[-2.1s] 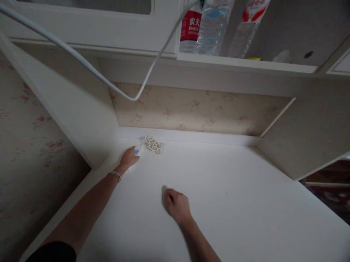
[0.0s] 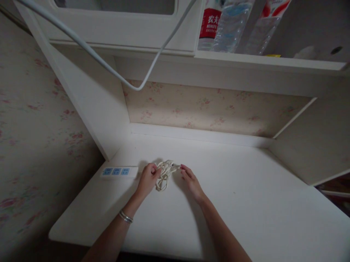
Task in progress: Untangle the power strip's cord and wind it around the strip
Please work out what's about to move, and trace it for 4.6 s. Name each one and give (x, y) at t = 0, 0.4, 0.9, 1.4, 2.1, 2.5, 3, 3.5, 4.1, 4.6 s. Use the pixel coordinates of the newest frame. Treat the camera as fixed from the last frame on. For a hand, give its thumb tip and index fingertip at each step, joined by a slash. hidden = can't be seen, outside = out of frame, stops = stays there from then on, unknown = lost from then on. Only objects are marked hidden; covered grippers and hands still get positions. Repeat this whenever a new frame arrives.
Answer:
left hand: (160, 169)/(157, 169) (157, 168)/(156, 166) (157, 170)/(161, 166) (158, 171)/(161, 168) (159, 174)/(160, 173) (156, 176)/(160, 174) (164, 177)/(161, 175) (164, 179)/(161, 175) (162, 175)/(160, 177) (162, 172)/(161, 174)
right hand: (183, 170)/(181, 165) (173, 166)/(172, 160) (161, 173)/(159, 170) (162, 173)/(159, 166) (166, 176)/(164, 169) (164, 179)/(162, 173) (167, 179)/(162, 174) (166, 180)/(162, 172) (165, 175)/(163, 175) (165, 175)/(165, 174)

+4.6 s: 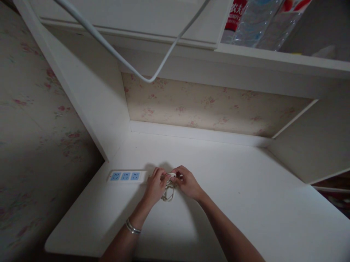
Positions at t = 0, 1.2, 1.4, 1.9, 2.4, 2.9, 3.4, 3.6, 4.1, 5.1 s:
left hand: (168, 174)/(167, 176) (165, 173)/(165, 172) (163, 173)/(163, 171) (162, 177)/(168, 173) (165, 178)/(170, 170) (174, 187)/(173, 169) (175, 189)/(176, 174) (174, 186)/(174, 173) (170, 179)/(172, 179) (164, 170)/(165, 170)
right hand: (172, 177)/(172, 176) (177, 175)/(176, 175) (178, 173)/(179, 173) (182, 173)/(181, 172) (177, 187)/(175, 180) (179, 185)/(180, 184) (183, 175)/(179, 176) (183, 181)/(180, 181) (175, 187)/(172, 183) (171, 187)/(168, 187)

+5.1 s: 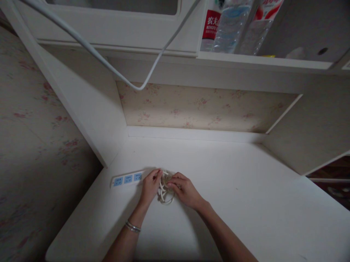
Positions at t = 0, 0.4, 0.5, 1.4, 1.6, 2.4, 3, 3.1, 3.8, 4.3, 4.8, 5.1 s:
left hand: (162, 172)/(163, 172) (162, 172)/(164, 173) (163, 172)/(165, 174) (168, 180)/(170, 181) (171, 182)/(173, 181) (172, 185)/(173, 178) (171, 185)/(171, 181) (171, 185)/(171, 181) (167, 180)/(168, 179) (163, 188)/(168, 183) (167, 185)/(170, 184) (172, 187)/(175, 185)
right hand: (168, 187)/(166, 187) (173, 184)/(171, 185) (179, 178)/(177, 182) (189, 166)/(187, 169) (188, 169)/(186, 170) (183, 171)/(180, 176) (193, 181)/(188, 182) (191, 189)/(189, 183) (200, 181)/(198, 177) (185, 180)/(182, 177) (184, 178)/(181, 174) (185, 174)/(186, 171)

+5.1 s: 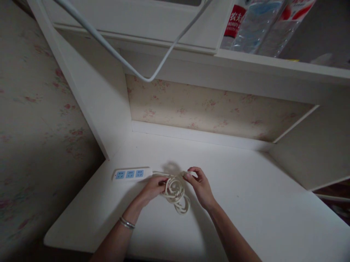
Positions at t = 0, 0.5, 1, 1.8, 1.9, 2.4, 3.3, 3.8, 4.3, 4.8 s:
left hand: (172, 186)/(175, 185) (172, 186)/(177, 184) (170, 184)/(173, 188) (165, 174)/(164, 175) (163, 172)/(162, 173) (164, 160)/(164, 160) (180, 190)/(182, 186) (171, 184)/(172, 184) (185, 184)/(184, 179) (182, 172)/(181, 166)
right hand: (187, 175)/(188, 172) (175, 180)/(174, 177) (171, 187)/(172, 184) (183, 173)/(185, 179) (182, 172)/(182, 179) (178, 193)/(174, 194) (213, 176)/(210, 174) (197, 185)/(193, 186) (194, 187)/(188, 185) (187, 189)/(182, 189)

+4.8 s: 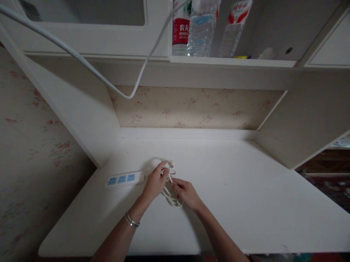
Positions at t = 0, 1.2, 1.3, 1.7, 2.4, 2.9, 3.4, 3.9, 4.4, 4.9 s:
left hand: (167, 169)/(167, 164) (152, 165)/(155, 171) (153, 166)/(156, 171) (159, 169)/(161, 174) (153, 170)/(156, 174) (155, 175)/(158, 177) (147, 186)/(152, 182) (191, 188)/(196, 187) (185, 182)/(187, 179) (176, 181)/(177, 182)
right hand: (172, 184)/(169, 185) (180, 174)/(177, 181) (181, 175)/(178, 182) (179, 171)/(176, 176) (206, 163)/(206, 162) (208, 169)/(210, 171) (205, 174)/(205, 175) (198, 176)/(198, 176) (193, 178)/(193, 173) (192, 178)/(189, 179)

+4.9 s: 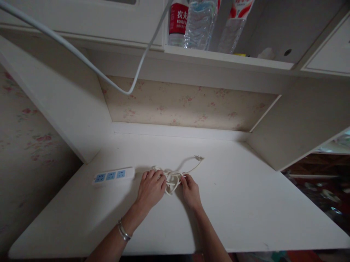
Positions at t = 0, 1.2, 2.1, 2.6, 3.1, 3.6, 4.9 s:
left hand: (165, 179)/(166, 180) (165, 179)/(172, 179) (165, 178)/(166, 179) (165, 184)/(162, 188) (159, 174)/(158, 179) (160, 175)/(162, 175) (151, 171)/(151, 177)
right hand: (183, 177)/(179, 178) (180, 183)/(176, 183) (184, 181)/(182, 182) (183, 183)/(179, 183) (188, 182)/(185, 181) (191, 181)/(190, 175) (187, 172)/(185, 170)

